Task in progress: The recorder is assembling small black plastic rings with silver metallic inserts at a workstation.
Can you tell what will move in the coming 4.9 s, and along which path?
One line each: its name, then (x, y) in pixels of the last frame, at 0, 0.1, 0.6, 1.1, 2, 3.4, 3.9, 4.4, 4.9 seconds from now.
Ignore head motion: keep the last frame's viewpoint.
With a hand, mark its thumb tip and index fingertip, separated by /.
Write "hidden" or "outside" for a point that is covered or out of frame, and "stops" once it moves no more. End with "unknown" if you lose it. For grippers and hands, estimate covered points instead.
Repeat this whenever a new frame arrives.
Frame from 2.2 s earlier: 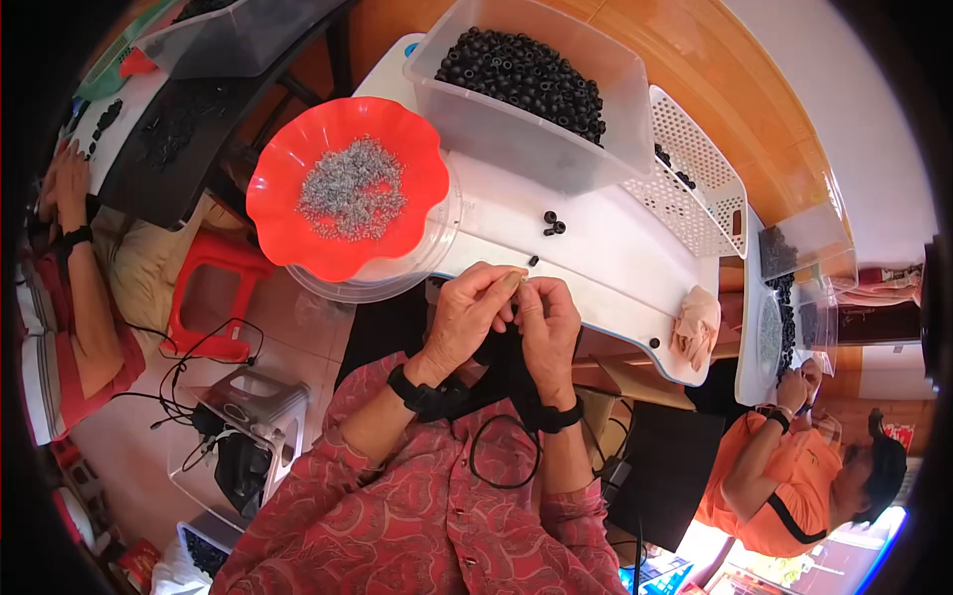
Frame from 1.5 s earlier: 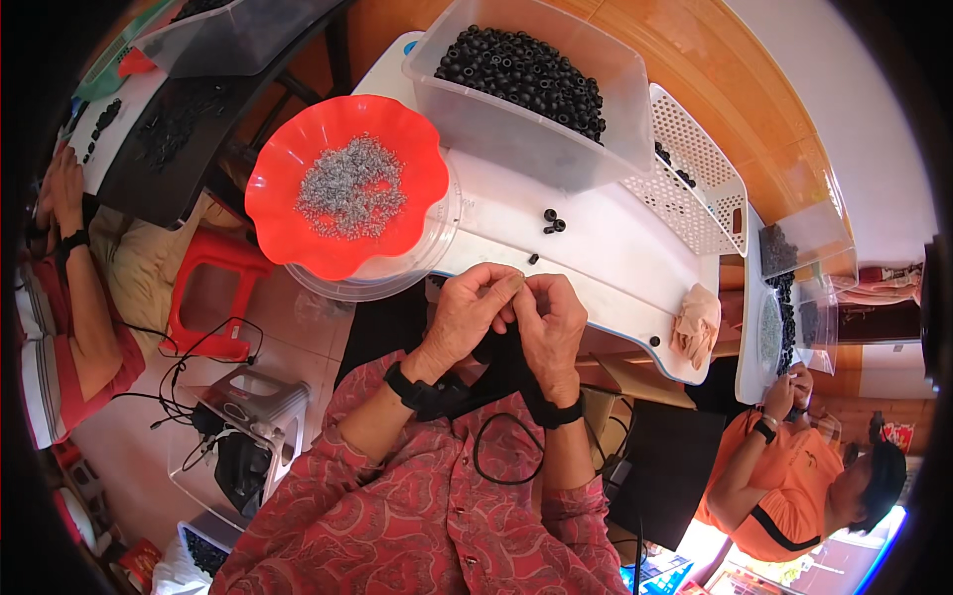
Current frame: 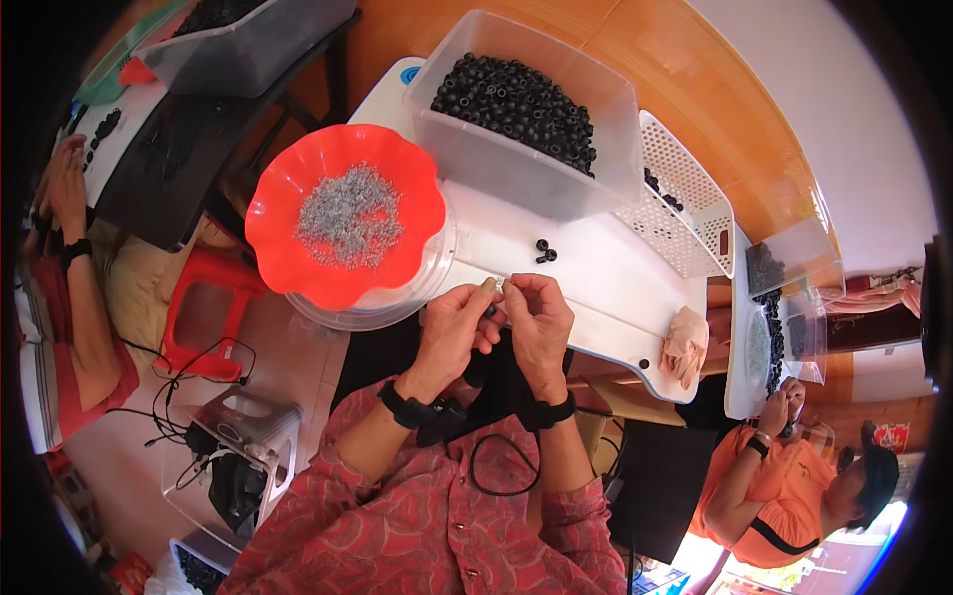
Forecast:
black plastic ring: hidden hidden (499, 311) (508, 327) (516, 355) (493, 333) (484, 329) (487, 331) (490, 334)
small silver spring: (502, 281) (514, 263) (527, 271) (518, 333) hidden hidden hidden hidden hidden
left hand: (490, 281)/(501, 296) (489, 291)/(500, 304) (487, 307)/(503, 296) (495, 324)/(510, 310) (505, 349)/(518, 341) (485, 327)/(501, 318) (475, 321)/(491, 312) unknown
right hand: (509, 287)/(513, 281) (517, 270)/(523, 267) (530, 279)/(532, 275) (528, 339)/(532, 330) (521, 365)/(528, 359) outside (530, 300)/(530, 288) (533, 301)/(535, 295) (526, 295)/(528, 287)

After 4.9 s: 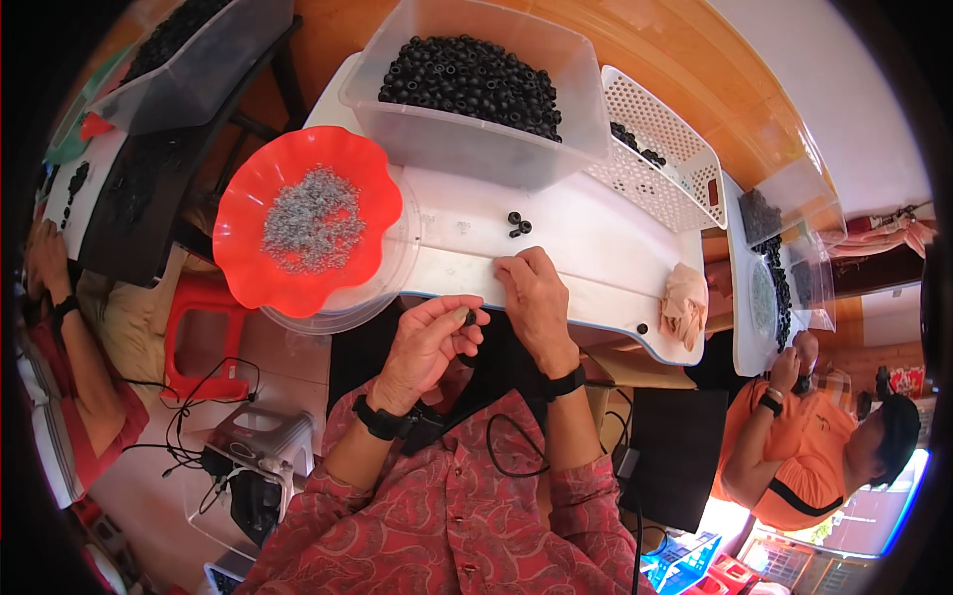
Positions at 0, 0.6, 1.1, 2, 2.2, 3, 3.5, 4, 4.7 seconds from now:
black plastic ring: (471, 317) (473, 319) (473, 319) (484, 308) (486, 308) (491, 313) (491, 306) (491, 313) (497, 319)
small black plastic plug: hidden (509, 277) (515, 281) (526, 289) (527, 300) (506, 318) stops
left hand: (459, 310)/(478, 300) (462, 311)/(479, 302) (462, 312)/(479, 302) (472, 303)/(489, 292) (472, 301)/(492, 289) (473, 304)/(493, 296) (475, 306)/(490, 294) (474, 306)/(492, 296) (481, 312)/(499, 303)
right hand: (505, 271)/(505, 263) (508, 286)/(513, 273) (509, 283)/(515, 277) (527, 296)/(527, 281) (527, 307)/(528, 291) (509, 323)/(510, 307) stops

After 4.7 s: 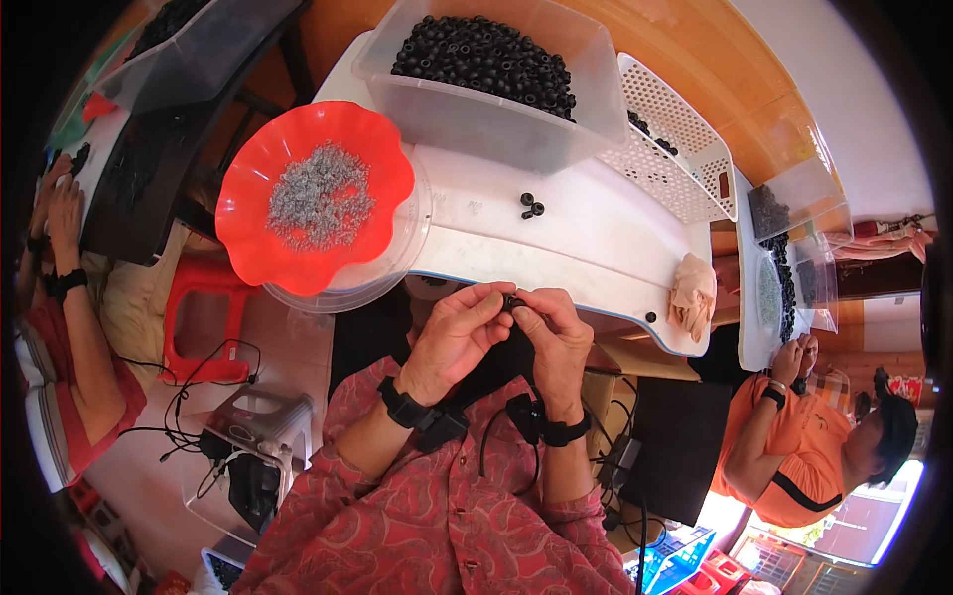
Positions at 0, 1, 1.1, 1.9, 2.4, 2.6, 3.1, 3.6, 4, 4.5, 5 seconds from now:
black plastic ring: (506, 302) (511, 308) (511, 309) (504, 311) (500, 312) (499, 316) (493, 301) (520, 276) (525, 282) (651, 171) hidden
left hand: (490, 294)/(509, 286) (497, 305)/(508, 297) (498, 305)/(508, 297) (508, 318)/(509, 307) (489, 308)/(508, 298) (489, 306)/(507, 298) (481, 289)/(501, 289) (503, 264)/(523, 265) (506, 276)/(521, 269) (479, 258)/(482, 252) (480, 258)/(483, 251)
right hand: (516, 312)/(520, 294) (520, 319)/(524, 304) (521, 319)/(524, 304) (510, 326)/(515, 317) (525, 318)/(526, 297) (466, 330)/(499, 285) (476, 319)/(502, 272) (535, 286)/(533, 267) (539, 289)/(535, 276) (665, 179)/(652, 175) (614, 180)/(607, 174)

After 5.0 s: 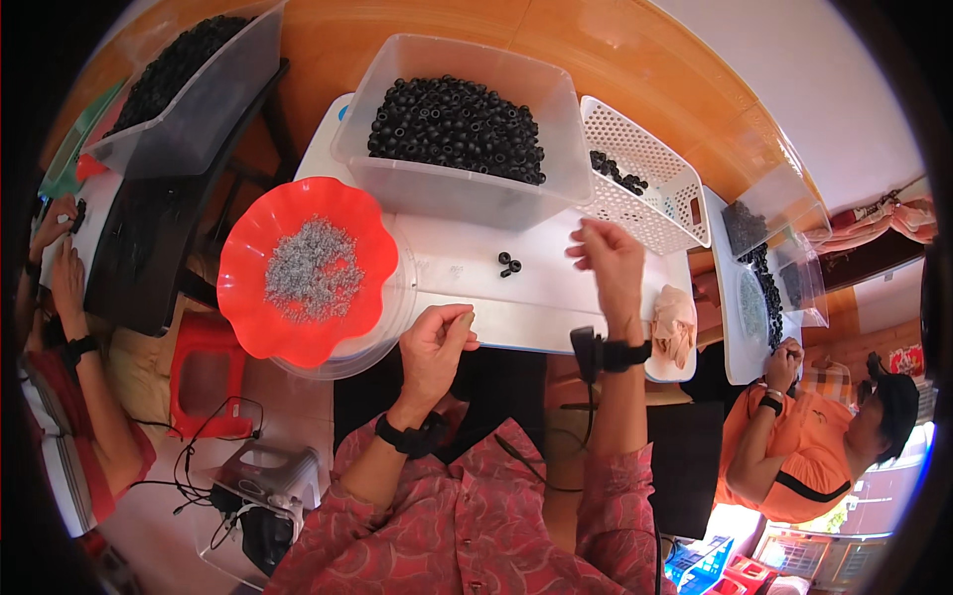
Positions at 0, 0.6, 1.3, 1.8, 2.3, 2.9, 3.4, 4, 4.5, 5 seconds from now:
small silver spring: hidden hidden hidden hidden hidden hidden (469, 299) (476, 317) (482, 316) (498, 313)
left hand: (466, 317)/(469, 310) (469, 320)/(470, 313) (470, 319)/(471, 312) (466, 318)/(467, 313) (466, 317)/(467, 312) (463, 316)/(465, 311) (463, 313)/(463, 298) (465, 314)/(474, 320) (472, 310)/(479, 318) (490, 313)/(493, 305)
right hand: (586, 229)/(580, 222) (513, 275)/(511, 268) (501, 277)/(502, 269) (466, 277)/(474, 270) (475, 275)/(481, 269) (468, 276)/(474, 269) (482, 302)/(487, 294) (485, 326)/(483, 316) (485, 324)/(487, 319) (499, 320)/(503, 317)

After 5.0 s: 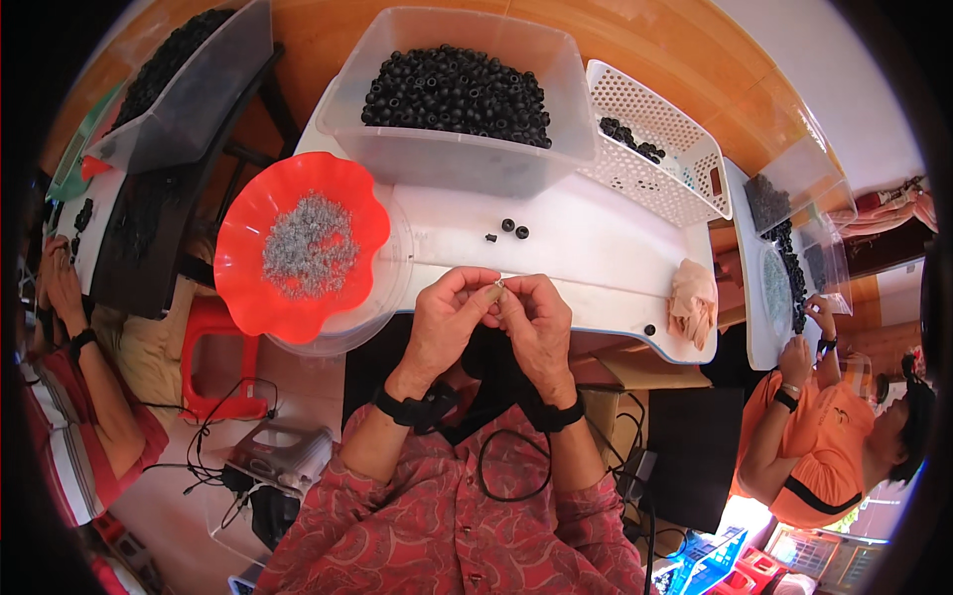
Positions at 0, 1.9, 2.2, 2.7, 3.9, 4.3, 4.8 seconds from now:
black plastic ring: (521, 232) (521, 232) (521, 232) hidden (488, 297) (492, 312) (484, 314)
small silver spring: (500, 286) hidden hidden hidden (499, 302) (495, 312) hidden
left hand: (492, 285)/(495, 278) (474, 246)/(472, 237) (466, 236)/(465, 219) (527, 246)/(532, 233) (475, 293)/(490, 280) (482, 307)/(496, 296) (472, 306)/(489, 298)
right hand: (501, 293)/(506, 290) (525, 288)/(527, 290) (532, 282)/(534, 282) (532, 284)/(533, 285) (506, 304)/(510, 300) (503, 317)/(509, 313) (495, 316)/(496, 316)

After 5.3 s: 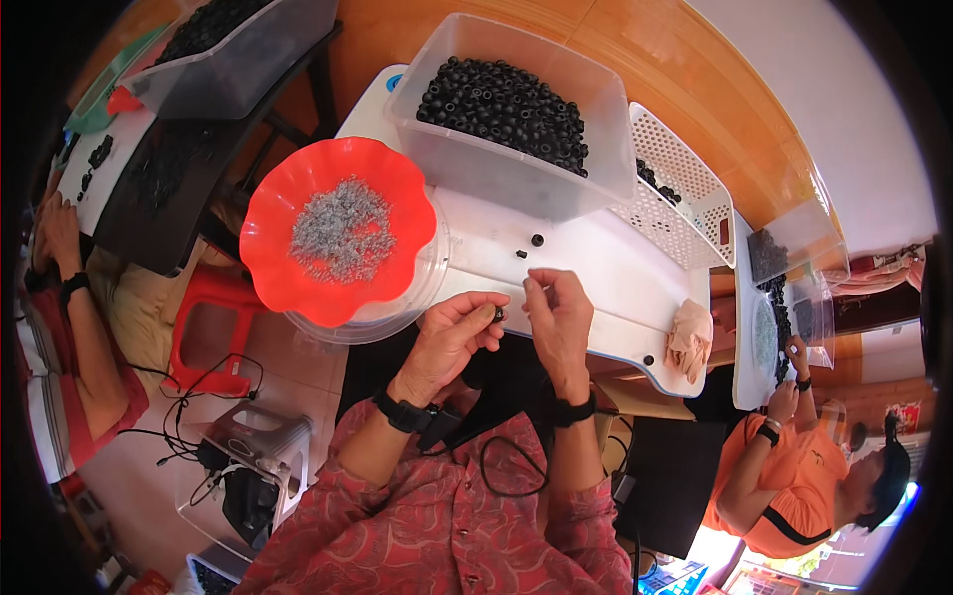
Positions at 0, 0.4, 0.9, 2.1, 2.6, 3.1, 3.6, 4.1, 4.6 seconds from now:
black plastic ring: (497, 312) (498, 311) (506, 319) (509, 319) (512, 320) (512, 327) (515, 327) (508, 333) (510, 335)
small black plastic plug: (521, 254) (524, 260) (517, 306) (520, 320) (520, 322) (521, 328) (523, 330) (516, 335) (519, 339)
left hand: (487, 307)/(504, 301) (487, 306)/(504, 297) (495, 313)/(513, 299) (494, 312)/(515, 304) (500, 316)/(518, 305) (499, 321)/(510, 315) (504, 323)/(514, 316) (501, 329)/(511, 317) (499, 330)/(510, 326)
right hand: (528, 285)/(532, 279) (529, 264)/(532, 258) (522, 313)/(525, 295) (520, 329)/(526, 317) (521, 330)/(527, 319) (520, 336)/(525, 324) (520, 338)/(527, 327) (516, 343)/(522, 331) (519, 347)/(525, 337)

